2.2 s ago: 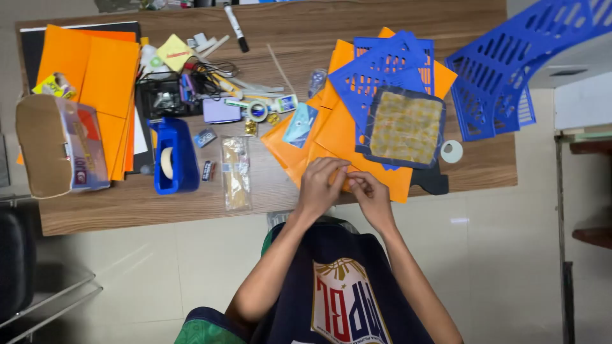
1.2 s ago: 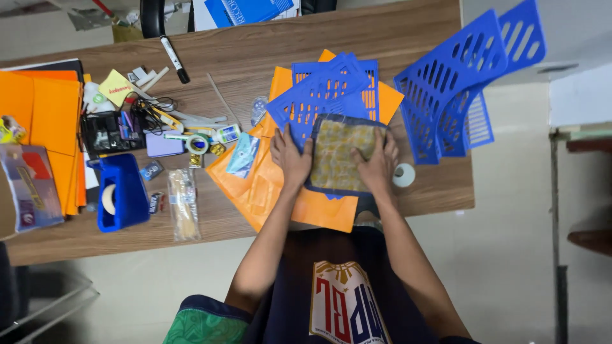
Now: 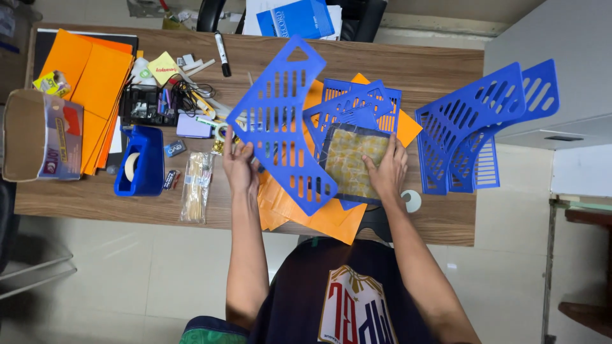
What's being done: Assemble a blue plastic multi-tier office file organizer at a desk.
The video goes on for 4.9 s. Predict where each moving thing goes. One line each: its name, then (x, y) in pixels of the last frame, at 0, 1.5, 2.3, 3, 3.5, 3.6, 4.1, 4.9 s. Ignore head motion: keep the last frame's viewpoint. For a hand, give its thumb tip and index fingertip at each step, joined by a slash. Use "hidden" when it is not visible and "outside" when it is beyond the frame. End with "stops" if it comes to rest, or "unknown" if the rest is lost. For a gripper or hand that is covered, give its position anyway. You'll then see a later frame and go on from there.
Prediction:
blue curved slotted divider panel: (275, 129) (549, 209) (546, 208) (543, 210) (533, 210) (534, 210) (532, 183) (518, 106)
left hand: (251, 145)/(229, 126) (498, 228)/(505, 206) (480, 221)/(478, 193) (475, 221)/(480, 191) (474, 221)/(480, 190) (474, 222)/(480, 190) (475, 224)/(479, 190) (480, 227)/(477, 188)
right hand: (364, 158)/(396, 133) (528, 232)/(527, 228) (527, 237)/(523, 230) (527, 237)/(521, 229) (517, 235)/(512, 227) (519, 235)/(515, 226) (515, 211)/(512, 203) (501, 143)/(497, 142)

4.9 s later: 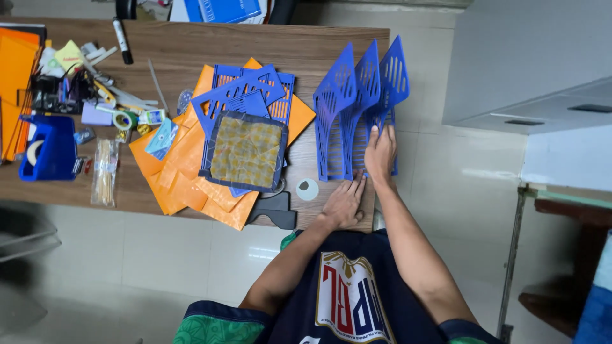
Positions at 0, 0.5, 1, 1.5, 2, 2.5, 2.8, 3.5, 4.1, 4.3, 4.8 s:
blue file organizer base with upright dividers: (354, 124) (354, 124) (339, 119) (332, 114) (336, 117) (357, 115) stops
blue curved slotted divider panel: (388, 88) (367, 98) (368, 94) (361, 93) (367, 94) (393, 97) stops
blue curved slotted divider panel: (234, 93) (234, 93) (234, 93) (234, 93) (234, 93) (234, 93) (234, 93) (180, 113) (195, 138) (226, 160) (320, 202)
yellow checked pot holder with gray border: (246, 152) (246, 152) (246, 152) (246, 152) (246, 152) (250, 136) (256, 137) (263, 131) (260, 137) stops
left hand: (362, 215)/(361, 175) (350, 201)/(339, 172) (347, 199)/(336, 172) (325, 189)/(313, 162) (320, 192)/(316, 169) (201, 153)/(188, 139) (191, 124)/(172, 118) (136, 143)/(129, 136) (108, 143)/(108, 128) (151, 141)/(159, 122) (307, 150)/(318, 148)
right hand: (376, 128)/(377, 127) (374, 150)/(374, 138) (368, 165)/(376, 149) (349, 168)/(361, 149) (354, 169)/(368, 152) (253, 171)/(256, 144) (241, 159)/(249, 131) (241, 155)/(249, 129) (223, 150)/(236, 118) (229, 162)/(230, 127) (344, 224)/(337, 190)

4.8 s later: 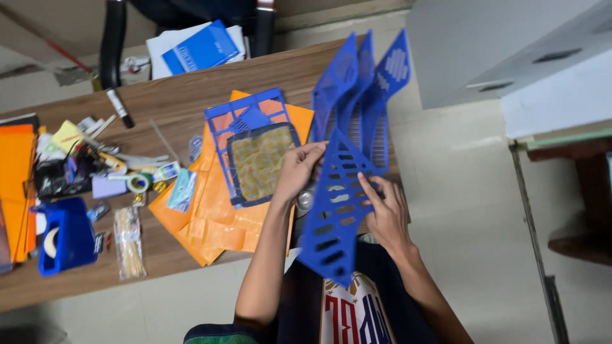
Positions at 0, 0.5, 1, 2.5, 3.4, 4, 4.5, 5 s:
blue curved slotted divider panel: (339, 201) (435, 171) (427, 182) (427, 189) (420, 186) (426, 175) (424, 188) (425, 173)
left hand: (321, 149)/(329, 145) (392, 184)/(396, 170) (388, 196)/(386, 168) (386, 195)/(388, 165) (384, 198)/(388, 164) stops
right hand: (375, 205)/(360, 175) (412, 188)/(412, 180) (410, 200)/(410, 194) (408, 208)/(409, 199) (405, 206)/(406, 199) (409, 198)/(408, 190) (405, 208)/(406, 200) (407, 196)/(407, 188)

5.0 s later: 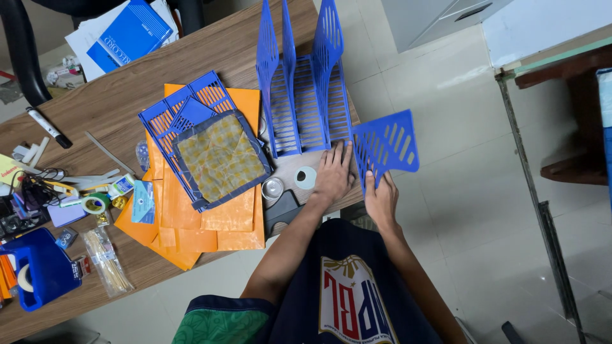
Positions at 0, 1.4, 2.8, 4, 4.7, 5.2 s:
blue file organizer base with upright dividers: (304, 97) (295, 105) (290, 96) stops
blue curved slotted divider panel: (326, 61) (303, 73) (248, 85) stops
blue curved slotted divider panel: (383, 147) (343, 56) (289, 79) stops
blue rectangular slotted back panel: (202, 138) (202, 138) (186, 141) (113, 172) (70, 191) (108, 190)
yellow checked pot holder with gray border: (221, 157) (221, 157) (196, 166) (193, 157) (198, 158) (192, 155)
left hand: (352, 177)/(348, 141) (337, 163)/(330, 148) (158, 189)/(137, 183) (93, 232)/(76, 221) (44, 259)/(21, 249) (71, 256)/(53, 245)
right hand: (370, 173)/(370, 162) (333, 124)/(348, 95) (203, 162)/(207, 131) (214, 158)/(212, 130) (212, 160)/(216, 129) (202, 163)/(211, 132)

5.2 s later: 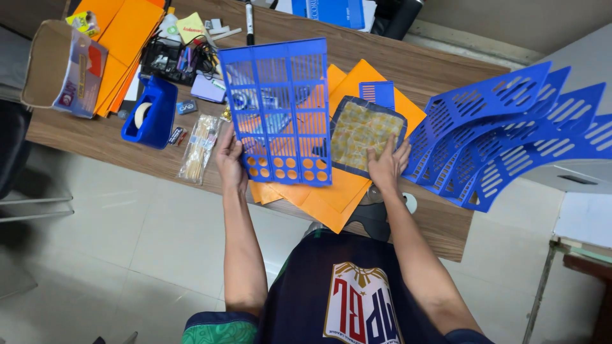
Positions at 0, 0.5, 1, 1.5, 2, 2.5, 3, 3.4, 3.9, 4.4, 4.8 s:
blue rectangular slotted back panel: (280, 113) (361, 134) (493, 170) (596, 138) outside outside outside outside outside (596, 46) (594, 41)
yellow checked pot holder with gray border: (366, 138) (365, 150) stops
left hand: (240, 140)/(234, 122) (305, 147)/(304, 127) (418, 177)/(422, 153) (494, 160)/(502, 135) (520, 116)/(530, 92) (521, 78)/(524, 57) (492, 86)/(499, 69) (500, 78)/(504, 65) (510, 74)/(514, 56) (560, 111)/(545, 93) (540, 110)/(535, 94)
right hand: (369, 149)/(395, 134) (404, 158)/(408, 146) (553, 209)/(547, 207) outside outside outside outside outside outside outside outside

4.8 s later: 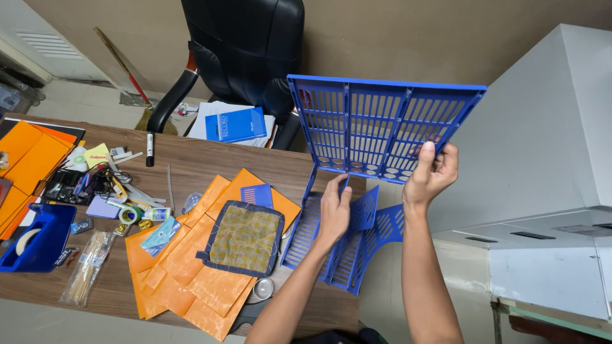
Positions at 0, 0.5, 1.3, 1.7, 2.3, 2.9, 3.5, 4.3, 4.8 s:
left hand: (347, 187)/(344, 174) (347, 183)/(343, 169) (343, 181)/(342, 172) (342, 180)/(339, 172) (390, 213)/(377, 188) (376, 204)/(374, 189) stops
right hand: (430, 143)/(429, 142) (431, 134)/(431, 130) (428, 141)/(427, 136) (431, 146)/(427, 144) (430, 145)/(425, 142) (430, 151)/(426, 145) (432, 158)/(427, 153) stops

